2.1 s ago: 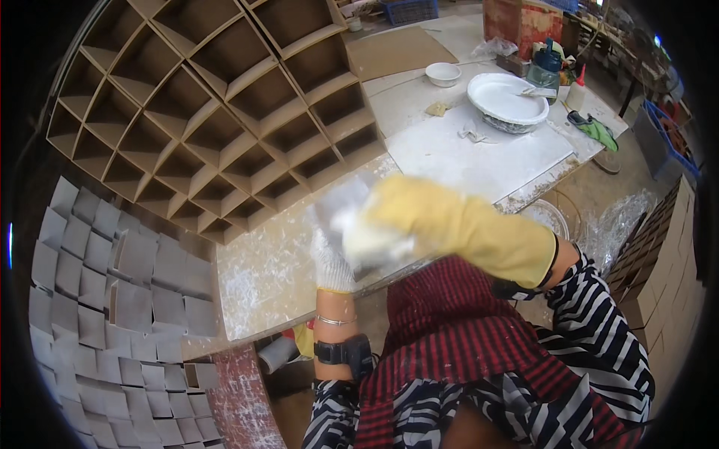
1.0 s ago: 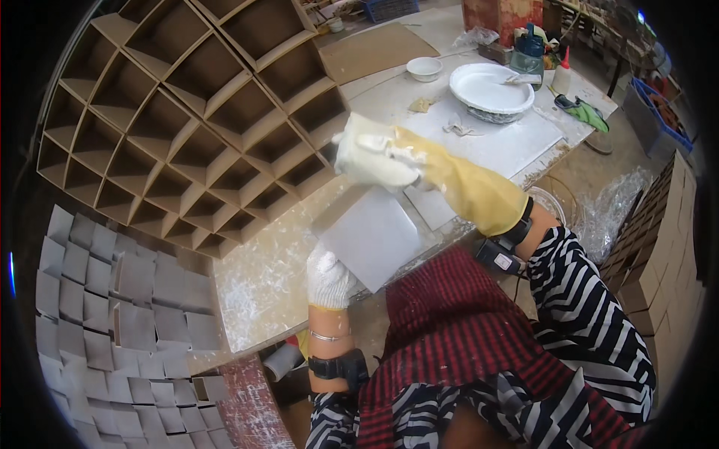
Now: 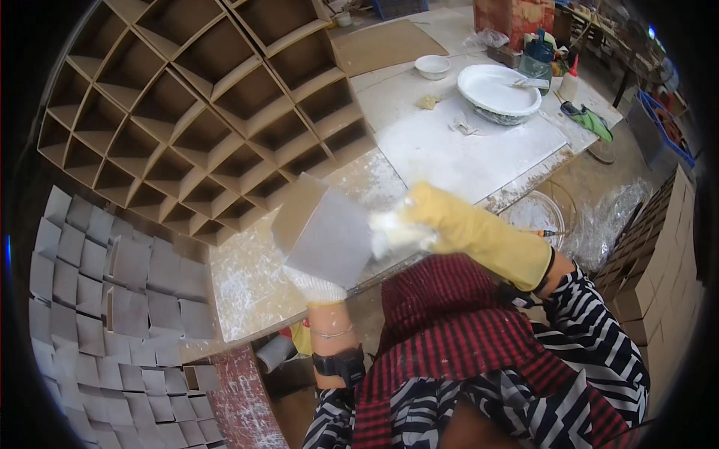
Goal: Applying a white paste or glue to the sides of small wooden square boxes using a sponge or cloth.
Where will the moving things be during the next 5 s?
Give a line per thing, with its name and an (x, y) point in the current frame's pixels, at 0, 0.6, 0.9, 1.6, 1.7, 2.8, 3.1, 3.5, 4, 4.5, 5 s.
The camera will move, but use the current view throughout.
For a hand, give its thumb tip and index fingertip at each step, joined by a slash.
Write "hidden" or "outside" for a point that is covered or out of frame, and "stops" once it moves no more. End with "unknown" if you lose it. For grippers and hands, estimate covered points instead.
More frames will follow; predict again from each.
white paste-soaked sponge: (395, 233) (360, 221) (345, 198) (334, 216) (326, 195) (350, 262) (344, 254) (352, 179) (394, 207) (361, 215) (373, 175)
small square wooden box: (324, 231) (357, 233) (356, 228) (375, 237) (377, 232) (343, 222) (344, 215) (358, 232) (337, 223) (372, 238) (347, 245)
left hand: (351, 226)/(323, 198) (331, 216)/(345, 193) (356, 220)/(343, 202) (347, 218)/(358, 207) (352, 219)/(360, 208) (339, 225)/(346, 208) (318, 220)/(334, 206) (308, 218)/(332, 205) (292, 221)/(314, 204) (318, 224)/(340, 210) (339, 238)/(340, 226)
right hand: (409, 245)/(380, 227) (371, 213)/(347, 188) (347, 217)/(333, 193) (344, 231)/(312, 214) (338, 207)/(313, 187) (365, 258)/(336, 240) (363, 262)/(329, 245) (350, 189)/(339, 173) (399, 225)/(381, 219) (357, 226)/(335, 210) (366, 166)/(343, 160)

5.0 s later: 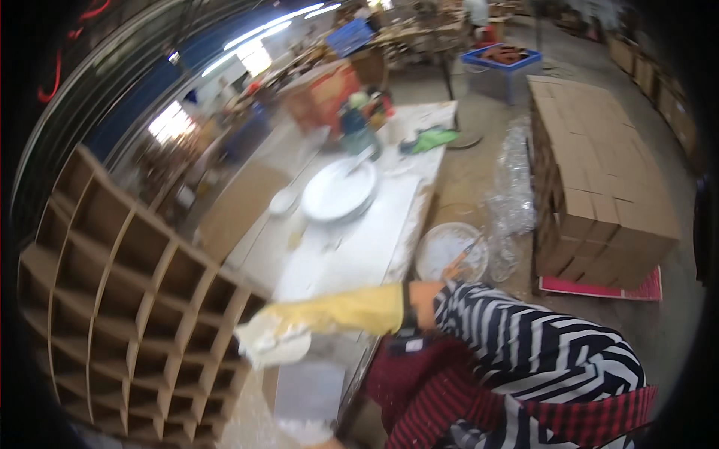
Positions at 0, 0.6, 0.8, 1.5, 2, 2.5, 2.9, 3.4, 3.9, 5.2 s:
white paste-soaked sponge: (273, 345) (278, 351) (282, 363) (282, 400) (294, 380) (286, 361) (268, 356) (280, 401) (268, 402) (303, 404)
small square wooden box: (306, 392) (299, 386) (301, 399) (277, 362) (278, 363) (296, 379) (303, 376) (314, 381) (320, 383) (296, 377)
left hand: (295, 390)/(291, 381) (288, 371)/(284, 359) (288, 378)/(283, 365) (275, 378)/(279, 359) (259, 386)/(259, 367) (263, 388)/(270, 365) (269, 386)/(278, 366) (265, 385)/(276, 365) (278, 383)/(289, 364) (291, 383)/(300, 367)
right hand: (261, 344)/(247, 345) (275, 363)/(253, 352) (282, 367)/(256, 352) (309, 397)/(271, 388) (311, 386)/(283, 377) (294, 357)/(265, 347) (275, 365)/(247, 347) (284, 400)/(255, 386) (280, 403)/(243, 397) (318, 405)/(288, 403)

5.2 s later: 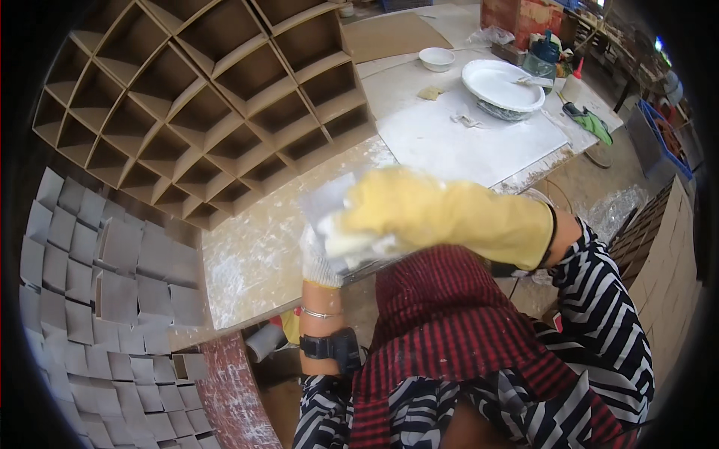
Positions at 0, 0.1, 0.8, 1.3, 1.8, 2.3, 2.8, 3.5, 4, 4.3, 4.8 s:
white paste-soaked sponge: (354, 241) (352, 181) (350, 139) (374, 175) (367, 192) (364, 186) (363, 204) (374, 180) (356, 177) (351, 168) (323, 231)
small square wooden box: (342, 213) (369, 224) (339, 232) (357, 232) (333, 245) (337, 209) (340, 206) (357, 214) (369, 218) (356, 221) (364, 242)
left hand: (333, 216)/(352, 206) (324, 206)/(341, 191) (300, 232)/(297, 216) (331, 207)/(338, 192) (344, 229)/(355, 217) (319, 208)/(338, 193) (312, 204)/(335, 184) (317, 202)/(334, 187) (322, 210)/(339, 197) (325, 223)/(328, 209) (324, 210)/(342, 201)
right hand: (368, 251)/(339, 230) (360, 192)/(340, 171) (339, 146)/(327, 121) (359, 177)/(334, 159) (359, 197)/(332, 170) (359, 199)/(336, 150) (372, 223)/(349, 192) (376, 199)/(347, 170) (364, 191)/(341, 175) (335, 186)/(323, 155) (341, 236)/(308, 211)

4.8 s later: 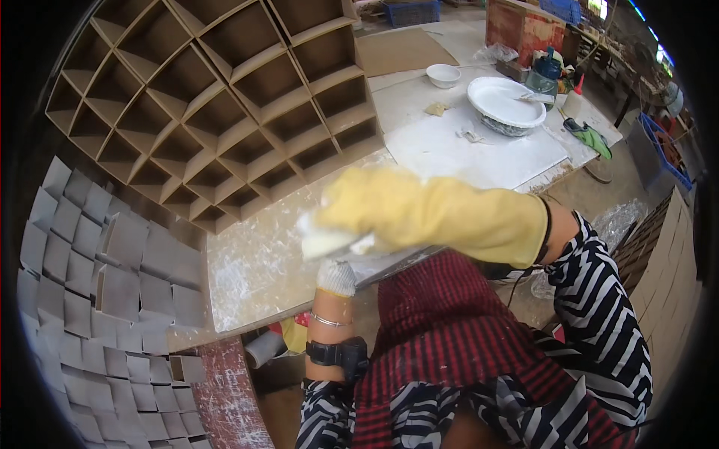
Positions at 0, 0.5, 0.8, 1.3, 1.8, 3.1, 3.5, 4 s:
white paste-soaked sponge: (328, 240) (315, 213) (346, 278) (333, 254) (334, 248) (355, 210) (352, 167) (384, 180)
small square wooden box: (365, 254) (376, 248) (345, 221) (332, 227) hidden (355, 248) (355, 250) (346, 224)
right hand: (345, 246)/(314, 221) (323, 220)/(305, 199) (371, 285)/(338, 266) (357, 266)/(333, 251) (350, 260)/(327, 241) (354, 204)/(328, 182) (353, 197)/(330, 162) (378, 169)/(344, 164)

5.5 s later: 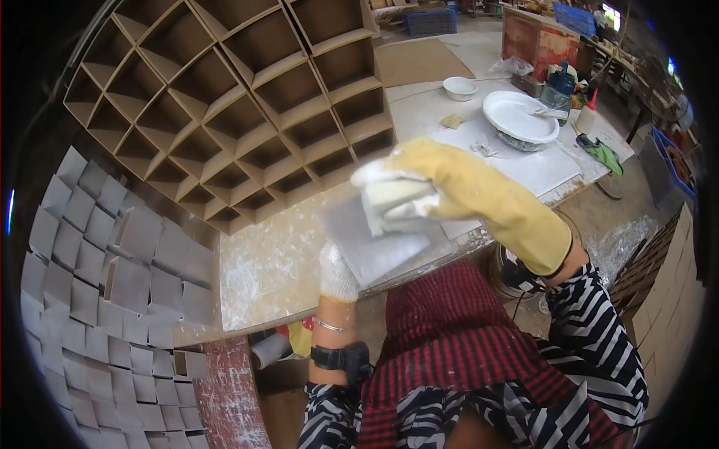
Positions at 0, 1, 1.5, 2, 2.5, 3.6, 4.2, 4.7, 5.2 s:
white paste-soaked sponge: (395, 203) (369, 159) (362, 198) (396, 174) (384, 228) (409, 233) (404, 231) stops
small square wooden box: (375, 236) (402, 265) (382, 266) (332, 260) (270, 267) (104, 223) (112, 218) (102, 225) (102, 225)
left hand: (345, 232)/(355, 218) (406, 317)/(409, 273) (397, 301)/(413, 269) (343, 284)/(347, 258) (273, 236)/(289, 242) (93, 195)/(92, 209) (98, 184)/(93, 191) (114, 154)/(103, 148) outside
right hand: (399, 214)/(366, 180) (370, 178)/(340, 142) (359, 199)/(318, 167) (389, 175)/(372, 143) (385, 229)/(371, 197) (418, 235)/(420, 209) (405, 233)/(408, 208) (403, 238)/(398, 207) (404, 234)/(397, 207)

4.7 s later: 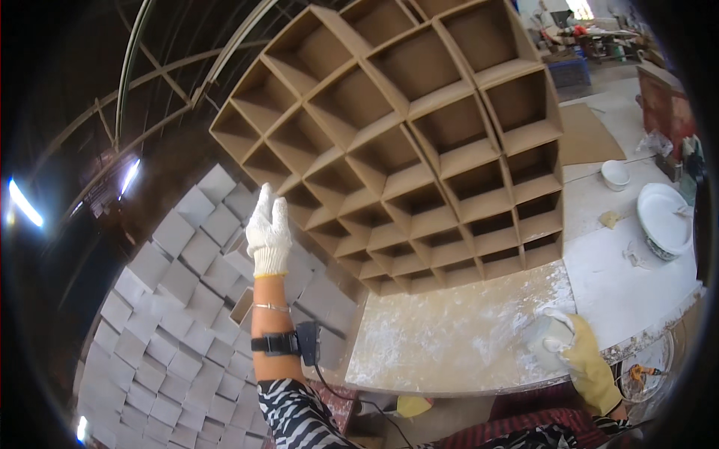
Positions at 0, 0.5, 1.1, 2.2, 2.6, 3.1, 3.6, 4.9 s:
white paste-soaked sponge: (547, 341) (549, 343) (565, 322) (554, 289) (542, 339) (542, 301) (548, 292) (555, 279)
small square wooden box: (309, 51) (317, 43) (338, 52) (540, 318) (543, 314) (543, 325) stops
left hand: (279, 200)/(265, 187) (358, 28)/(304, 33) (354, 110)/(369, 63) (507, 309)/(517, 301) (518, 312)/(526, 302) stops
right hand: (546, 346)/(550, 314) (549, 347)/(550, 316) (569, 322)/(562, 303) (556, 300)/(549, 273) (556, 342)/(533, 324) (544, 310)/(544, 285) (550, 301)/(550, 287) (561, 298)/(558, 262)

